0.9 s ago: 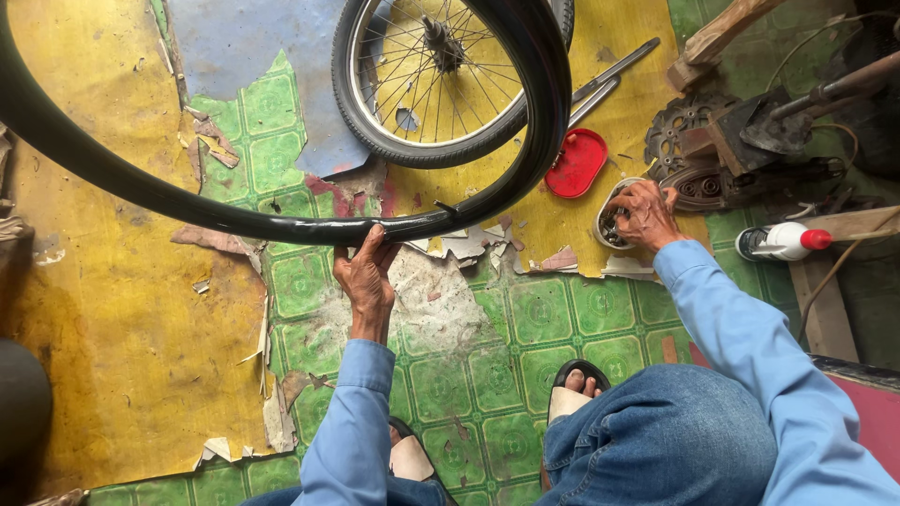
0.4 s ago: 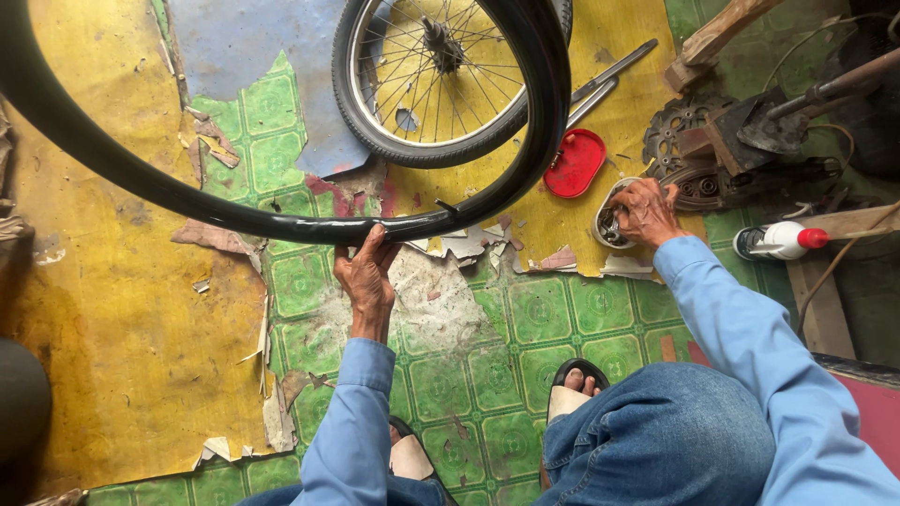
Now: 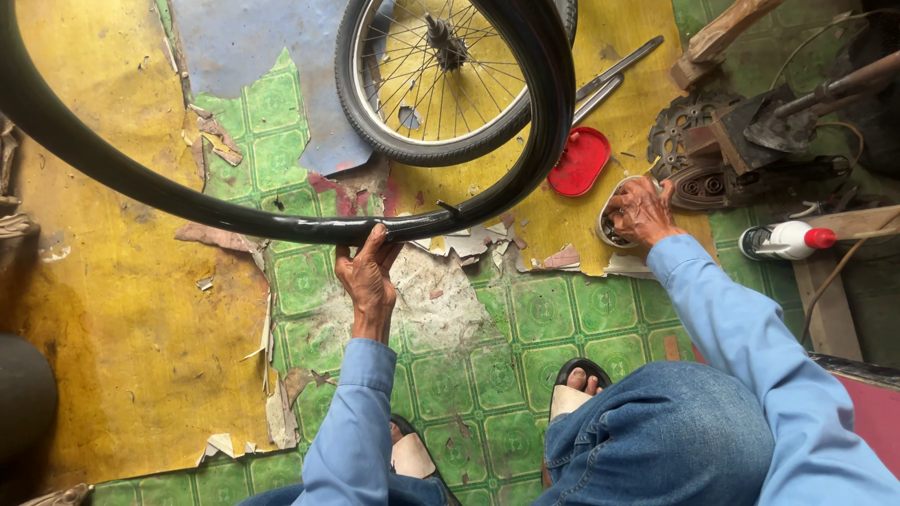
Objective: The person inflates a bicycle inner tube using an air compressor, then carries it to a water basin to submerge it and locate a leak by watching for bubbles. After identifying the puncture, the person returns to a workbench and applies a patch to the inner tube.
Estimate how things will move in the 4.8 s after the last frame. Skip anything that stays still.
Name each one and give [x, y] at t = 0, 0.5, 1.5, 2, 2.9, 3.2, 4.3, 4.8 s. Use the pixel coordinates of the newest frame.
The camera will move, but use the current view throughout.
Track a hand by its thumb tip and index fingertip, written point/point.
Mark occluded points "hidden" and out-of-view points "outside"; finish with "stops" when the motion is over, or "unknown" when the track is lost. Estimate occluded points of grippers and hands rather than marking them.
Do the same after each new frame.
black bicycle inner tube: [402, 228] [403, 227] [406, 222] [376, 225] stops
small thin stick: hidden [653, 167] [434, 255] [371, 217] [360, 223] [360, 225] [376, 221] [380, 219]
left hand: [378, 231]/[359, 220] [378, 229]/[359, 218] [372, 225]/[360, 217] [352, 222]/[361, 216] stops
right hand: [616, 216]/[608, 215] [626, 207]/[624, 204] [464, 261]/[449, 253] [378, 213]/[376, 208] [376, 224]/[373, 217] [384, 240]/[371, 230] [388, 222]/[383, 217] [391, 218]/[387, 213]

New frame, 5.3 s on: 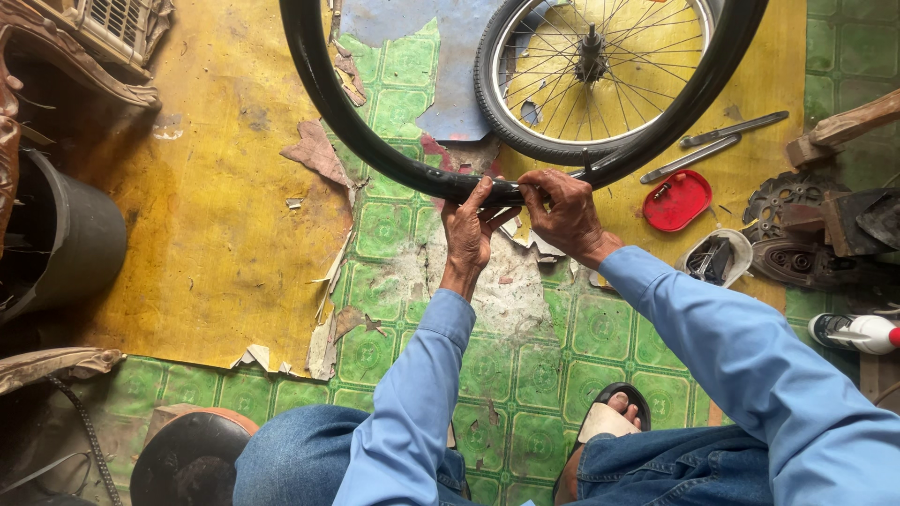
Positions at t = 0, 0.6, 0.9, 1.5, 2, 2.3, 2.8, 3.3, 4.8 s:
black bicycle inner tube: [506, 194] [507, 194] [507, 193] [507, 195] [506, 195] [506, 196] [518, 196] [529, 202] [561, 199]
left hand: [485, 183]/[487, 177] [488, 183]/[485, 176] [487, 184]/[486, 178] [488, 184]/[486, 179] [489, 185]/[486, 179] [489, 186]/[486, 181] [479, 186]/[482, 183] [484, 187]/[496, 190] [431, 174]/[427, 173]
right hand: [520, 186]/[523, 181] [521, 187]/[523, 181] [521, 188]/[524, 184] [519, 192]/[521, 186] [518, 192]/[520, 188] [517, 196]/[517, 190] [577, 133]/[575, 133] [663, 74]/[688, 58] [767, 52]/[743, 81]

